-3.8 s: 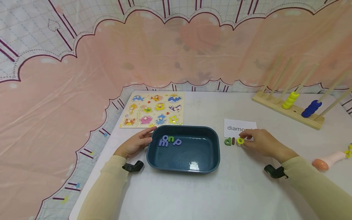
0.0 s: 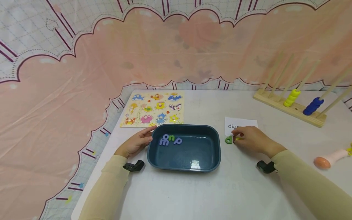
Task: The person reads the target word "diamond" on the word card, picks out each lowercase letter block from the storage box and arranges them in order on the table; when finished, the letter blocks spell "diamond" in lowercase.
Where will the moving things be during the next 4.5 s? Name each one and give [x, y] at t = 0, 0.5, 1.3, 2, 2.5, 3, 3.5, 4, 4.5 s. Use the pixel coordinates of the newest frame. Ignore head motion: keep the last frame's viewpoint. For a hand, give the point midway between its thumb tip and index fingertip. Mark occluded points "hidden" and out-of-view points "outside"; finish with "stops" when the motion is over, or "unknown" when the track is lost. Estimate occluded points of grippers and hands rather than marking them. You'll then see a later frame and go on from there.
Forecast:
right hand: [229, 139] [229, 137] [226, 125] [205, 124] [185, 128] [170, 135] [163, 141] [161, 144] [161, 146]

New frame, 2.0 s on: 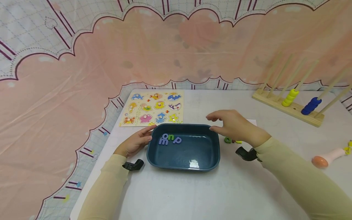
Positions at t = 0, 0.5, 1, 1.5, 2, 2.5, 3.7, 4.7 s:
right hand: [205, 124] [185, 127] [170, 135] [163, 140] [160, 143] [161, 146] [160, 149] [162, 147]

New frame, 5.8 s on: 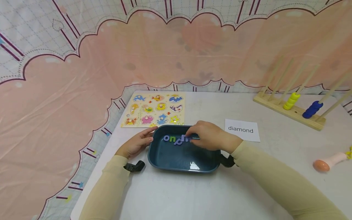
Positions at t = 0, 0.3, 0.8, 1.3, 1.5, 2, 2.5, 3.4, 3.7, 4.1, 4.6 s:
purple letter m block: [186, 138] [195, 135] [209, 134] [225, 129] [231, 130] [240, 134] [247, 139] [249, 144] stops
right hand: [185, 140] [194, 136] [209, 135] [225, 131] [231, 132] [238, 135] [245, 139] [247, 144] stops

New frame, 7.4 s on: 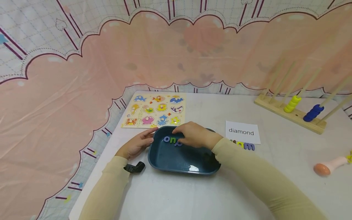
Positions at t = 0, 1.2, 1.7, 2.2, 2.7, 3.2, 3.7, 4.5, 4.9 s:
purple letter o block: [167, 139] [166, 139] [166, 140] [167, 146] [168, 148] [169, 150] [169, 150] [171, 147] [180, 141]
right hand: [171, 138] [164, 142] [164, 144] [164, 149] [163, 149] [163, 150] [164, 150] [165, 148] [174, 142]

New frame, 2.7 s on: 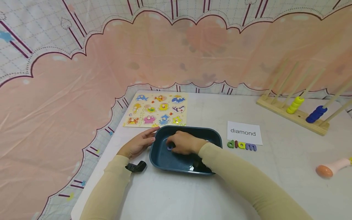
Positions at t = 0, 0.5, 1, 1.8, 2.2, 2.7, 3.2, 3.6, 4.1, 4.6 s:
purple letter o block: [170, 147] [171, 149] [171, 149] [173, 146] [182, 141] [195, 139] [215, 136] [229, 137] [245, 138] [255, 141]
right hand: [165, 148] [165, 149] [165, 149] [166, 147] [176, 142] [191, 139] [211, 137] [224, 138] [240, 139] [250, 141]

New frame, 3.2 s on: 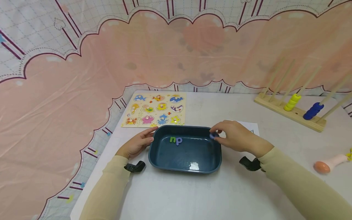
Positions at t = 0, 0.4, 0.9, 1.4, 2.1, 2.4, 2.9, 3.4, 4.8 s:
purple letter o block: [213, 136] [227, 136] [243, 136] [253, 139] [259, 144] [259, 144] stops
right hand: [209, 136] [223, 137] [238, 137] [248, 140] [254, 144] [255, 145] [253, 146] [253, 146] [246, 137]

